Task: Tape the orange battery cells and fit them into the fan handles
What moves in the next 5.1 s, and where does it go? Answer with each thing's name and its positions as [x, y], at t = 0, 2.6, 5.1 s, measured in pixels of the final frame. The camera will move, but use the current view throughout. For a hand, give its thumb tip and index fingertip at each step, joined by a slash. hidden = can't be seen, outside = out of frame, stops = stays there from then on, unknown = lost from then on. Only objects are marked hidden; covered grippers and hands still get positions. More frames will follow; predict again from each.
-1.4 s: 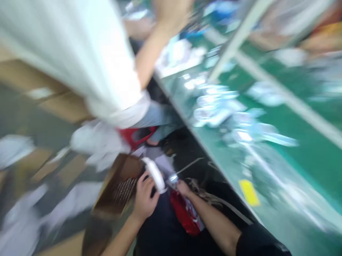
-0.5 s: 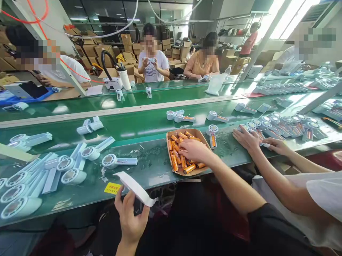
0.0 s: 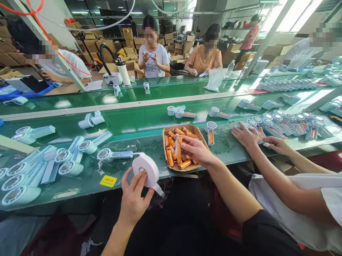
white tape roll: [145, 169] [179, 148] [179, 148]
light blue fan housing: [174, 110] [174, 110] [171, 130]
orange battery cell: [178, 148] [171, 199] [172, 111]
left hand: [149, 183]/[149, 174] [173, 189]/[175, 189] [168, 121]/[168, 119]
right hand: [181, 142]/[172, 140] [168, 215]/[164, 193] [170, 111]/[170, 107]

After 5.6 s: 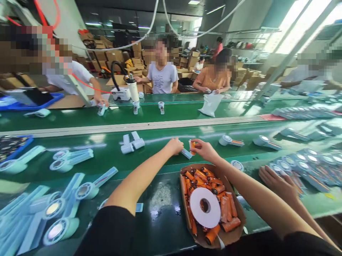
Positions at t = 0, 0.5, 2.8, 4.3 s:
white tape roll: [205, 207] [205, 207] [205, 207] [198, 232]
light blue fan housing: [185, 152] [185, 155] hidden [225, 154]
orange battery cell: [193, 147] [195, 149] hidden [233, 157]
left hand: [180, 155]/[181, 150] [185, 152]/[182, 151] [201, 182]/[204, 174] [190, 246]/[201, 238]

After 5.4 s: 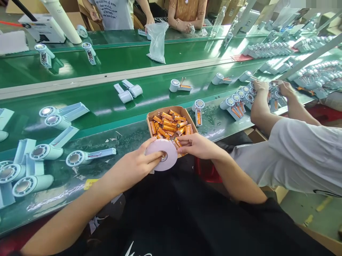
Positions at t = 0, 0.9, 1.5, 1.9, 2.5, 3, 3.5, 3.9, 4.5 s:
white tape roll: [162, 154] [168, 141] stops
light blue fan housing: [89, 156] [96, 156] [125, 137] [124, 141] [114, 145] [100, 133] [169, 81] [175, 85] [175, 85]
orange battery cell: hidden [212, 135] [137, 124] [128, 133] hidden hidden hidden hidden [183, 93]
light blue fan housing: [123, 93] [123, 93] [123, 93] [123, 93] [123, 93] [123, 93] [123, 93] [129, 90] [64, 164]
light blue fan housing: [133, 89] [133, 89] [133, 89] [133, 89] [133, 89] [133, 89] [133, 89] [143, 72] [78, 153]
left hand: [147, 159]/[162, 159] [105, 156]/[105, 149] [122, 138]/[124, 141] [125, 140]/[126, 143] [121, 135]/[123, 139] [114, 132]/[117, 129] [142, 105]/[140, 96] [142, 109]/[142, 95] [86, 171]/[88, 154]

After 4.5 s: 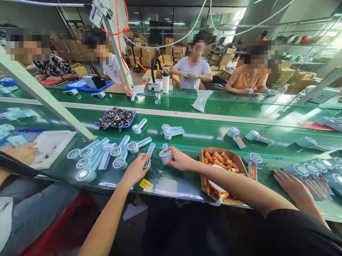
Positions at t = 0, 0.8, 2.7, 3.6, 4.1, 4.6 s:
white tape roll: [216, 183] [216, 183] [216, 183] [216, 183] [216, 183] [221, 176]
light blue fan housing: [165, 154] [157, 156] stops
light blue fan housing: [139, 127] [144, 126] [172, 158] stops
light blue fan housing: [173, 133] [172, 135] [182, 161] stops
light blue fan housing: [169, 128] [174, 128] [192, 157] stops
blue tray of circuit boards: [116, 119] [116, 119] [135, 107] outside outside outside
left hand: [146, 168]/[152, 157] [152, 135]/[152, 129] unknown
right hand: [167, 164]/[164, 153] [167, 131]/[166, 128] [153, 116]/[152, 120] outside unknown

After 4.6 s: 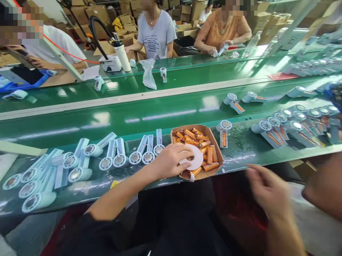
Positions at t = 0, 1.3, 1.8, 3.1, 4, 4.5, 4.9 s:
white tape roll: [191, 156] [179, 161] [179, 164] [186, 158] stops
light blue fan housing: [159, 145] [159, 145] [159, 145] [158, 145] [168, 118] [171, 121] [172, 120]
orange battery cell: hidden [205, 157] [196, 162] [224, 145] [204, 119] [175, 114] [176, 119]
left hand: [191, 165]/[195, 158] [174, 172]/[180, 164] [170, 170]/[182, 168] [162, 157]/[160, 145] [159, 116]/[162, 121] [165, 121]/[167, 122] [168, 115]/[169, 116]
right hand: [237, 167]/[234, 164] [206, 163]/[201, 154] [198, 167]/[195, 168] [231, 143]/[229, 135] [198, 118]/[202, 107] [174, 115]/[170, 111] [175, 120]/[172, 117]

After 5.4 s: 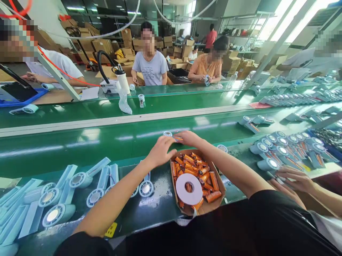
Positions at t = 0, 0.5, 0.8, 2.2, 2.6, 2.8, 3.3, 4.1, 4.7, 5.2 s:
white tape roll: [189, 188] [187, 191] [161, 176] [184, 192] [191, 192] [195, 210] [196, 203] [199, 190] stops
light blue fan housing: [169, 135] [191, 134] stops
orange battery cell: [185, 138] [196, 135] stops
orange battery cell: hidden hidden hidden [202, 195] [216, 184] [214, 164] [211, 176] [248, 194] [244, 204] [250, 216]
left hand: [176, 152]/[178, 145] [183, 205]/[189, 198] [161, 189]/[169, 181] [168, 196]/[184, 198] [192, 203]/[193, 190] [190, 218]/[200, 212] unknown
right hand: [177, 141]/[173, 139] [199, 226]/[193, 219] [193, 227]/[192, 223] [199, 207]/[192, 192] [211, 188]/[213, 179] [214, 165]/[212, 157] [215, 185]/[206, 171] [257, 201]/[233, 179] [252, 210]/[231, 185] [259, 221]/[230, 195]

